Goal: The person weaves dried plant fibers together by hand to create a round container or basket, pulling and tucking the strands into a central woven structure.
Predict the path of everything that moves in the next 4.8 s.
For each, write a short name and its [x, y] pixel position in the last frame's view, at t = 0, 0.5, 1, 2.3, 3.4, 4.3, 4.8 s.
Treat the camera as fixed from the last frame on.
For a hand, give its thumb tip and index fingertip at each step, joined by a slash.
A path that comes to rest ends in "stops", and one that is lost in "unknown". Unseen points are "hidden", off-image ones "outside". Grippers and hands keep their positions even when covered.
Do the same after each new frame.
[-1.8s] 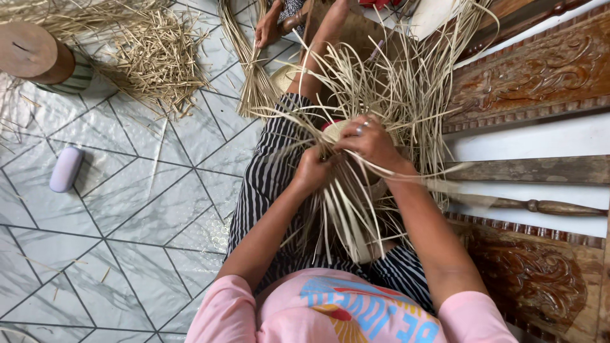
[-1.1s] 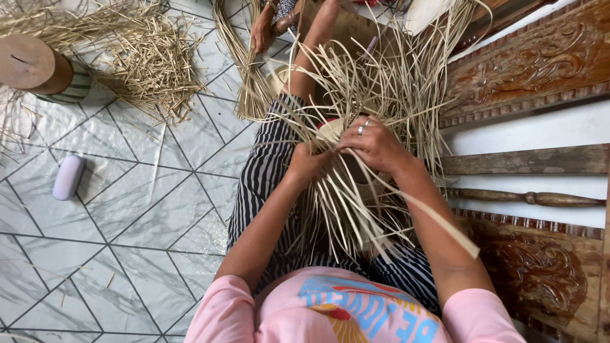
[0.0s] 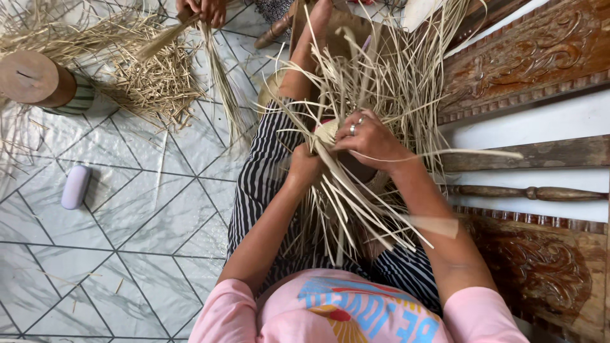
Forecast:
left hand: [334, 148]/[332, 151] [331, 151]/[331, 152] [333, 149]/[332, 154] [335, 146]/[330, 148] [322, 152]/[303, 148] [356, 185]/[348, 141] [369, 207]/[367, 191]
right hand: [335, 147]/[337, 149] [329, 139]/[333, 136] [325, 129]/[336, 128] [415, 70]/[405, 47] [311, 205]/[306, 190] [436, 176]/[435, 185] [437, 183]/[435, 186]

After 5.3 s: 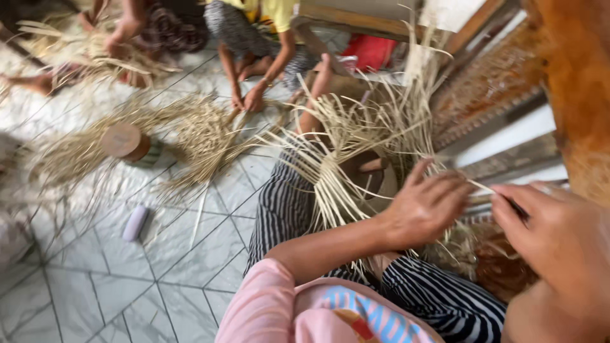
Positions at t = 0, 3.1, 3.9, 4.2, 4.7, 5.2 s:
single dried fiber strand: [479, 187] hidden [333, 197] [378, 166] [309, 190] [291, 183]
left hand: [466, 203]/[470, 186] [321, 198]/[319, 193] [291, 199]/[286, 200] [222, 187]/[221, 187] [294, 193]/[295, 186] [256, 193]/[259, 182]
right hand: [497, 195]/[493, 186] [427, 215]/[420, 185] [377, 206]/[381, 212] [418, 165]/[414, 166] [320, 193]/[322, 199] [326, 180]/[322, 181]

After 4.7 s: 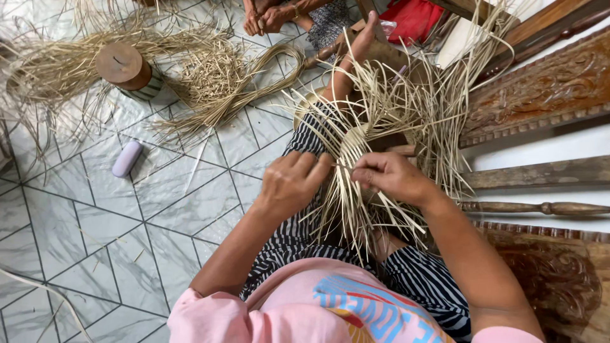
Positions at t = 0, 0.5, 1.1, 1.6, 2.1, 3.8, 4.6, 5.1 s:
single dried fiber strand: [341, 166] [312, 152] [299, 171] [337, 160] [323, 161] hidden hidden hidden
left hand: [323, 166]/[326, 159] [272, 156]/[278, 145] [253, 170]/[251, 171] [332, 164]/[337, 160] [298, 164]/[298, 165] [339, 157]/[338, 157] [356, 148]/[350, 147] [354, 148]/[347, 146]
right hand: [354, 172]/[354, 179] [351, 156]/[347, 157] [349, 158]/[350, 157] [345, 151]/[349, 155] [345, 151]/[346, 155] [536, 51]/[542, 48] [362, 139]/[365, 136] [372, 153]/[378, 129]

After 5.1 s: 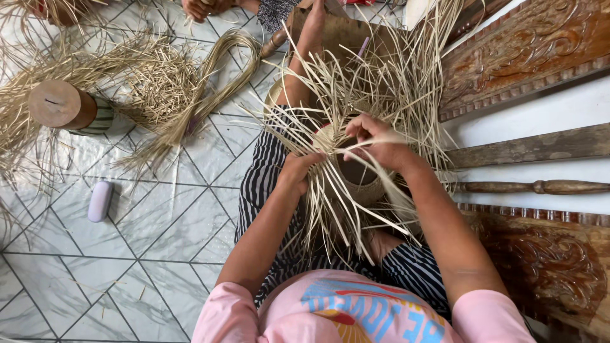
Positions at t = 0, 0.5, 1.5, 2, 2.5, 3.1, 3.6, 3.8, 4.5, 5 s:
left hand: [326, 155]/[319, 152] [328, 152]/[320, 148] [328, 155]/[323, 146] [329, 145]/[327, 153] [330, 156]/[328, 157] [330, 152]/[328, 151] [330, 152]/[328, 150] [332, 151]/[330, 151] [337, 140]/[326, 156] [332, 148]/[331, 153]
right hand: [343, 164]/[345, 135] [331, 161]/[327, 158] [322, 147]/[319, 146] [334, 155]/[327, 153] [331, 149]/[333, 152] [331, 155]/[327, 133] [330, 157]/[334, 152] [337, 156]/[334, 155] [328, 141]/[329, 139] [331, 144]/[330, 143]

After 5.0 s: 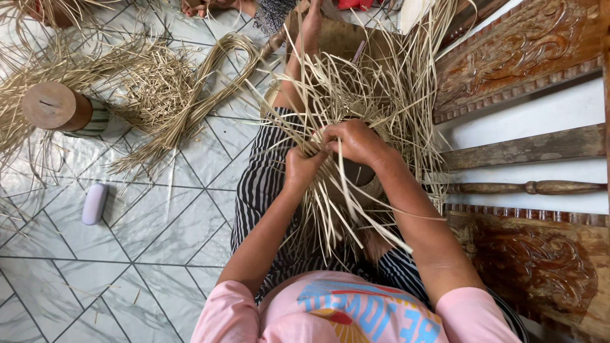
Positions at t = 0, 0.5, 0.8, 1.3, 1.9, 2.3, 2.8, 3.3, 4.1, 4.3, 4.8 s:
left hand: [326, 148]/[325, 154] [326, 147]/[323, 156] [326, 153]/[324, 147] [330, 144]/[321, 155] [333, 150]/[324, 153] [330, 149]/[326, 145] [331, 148]/[321, 151] [328, 148]/[313, 166] [301, 176]/[303, 178] [298, 179]/[302, 178] [300, 174]/[302, 170]
right hand: [325, 145]/[325, 144] [330, 149]/[327, 147] [325, 144]/[320, 143] [338, 148]/[339, 141] [337, 165]/[337, 163] [384, 196]/[389, 203] [454, 257]/[452, 262] [438, 279]/[442, 286] [499, 257]/[494, 248] outside [457, 252]/[450, 232]

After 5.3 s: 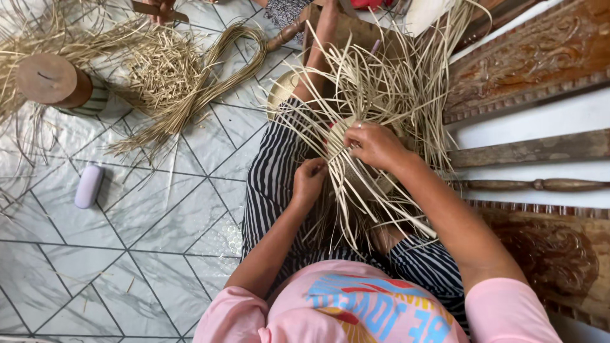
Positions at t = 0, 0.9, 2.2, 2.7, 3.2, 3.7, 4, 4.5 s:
left hand: [327, 169]/[327, 163] [326, 166]/[326, 162] [334, 164]/[334, 161] [333, 163]/[327, 153] [336, 160]/[333, 161] stops
right hand: [352, 155]/[350, 146] [335, 170]/[332, 169] [334, 158]/[327, 161] [341, 164]/[335, 167] [329, 155]/[330, 153] [346, 158]/[342, 165] [342, 164]/[338, 164] [329, 149]/[327, 148]

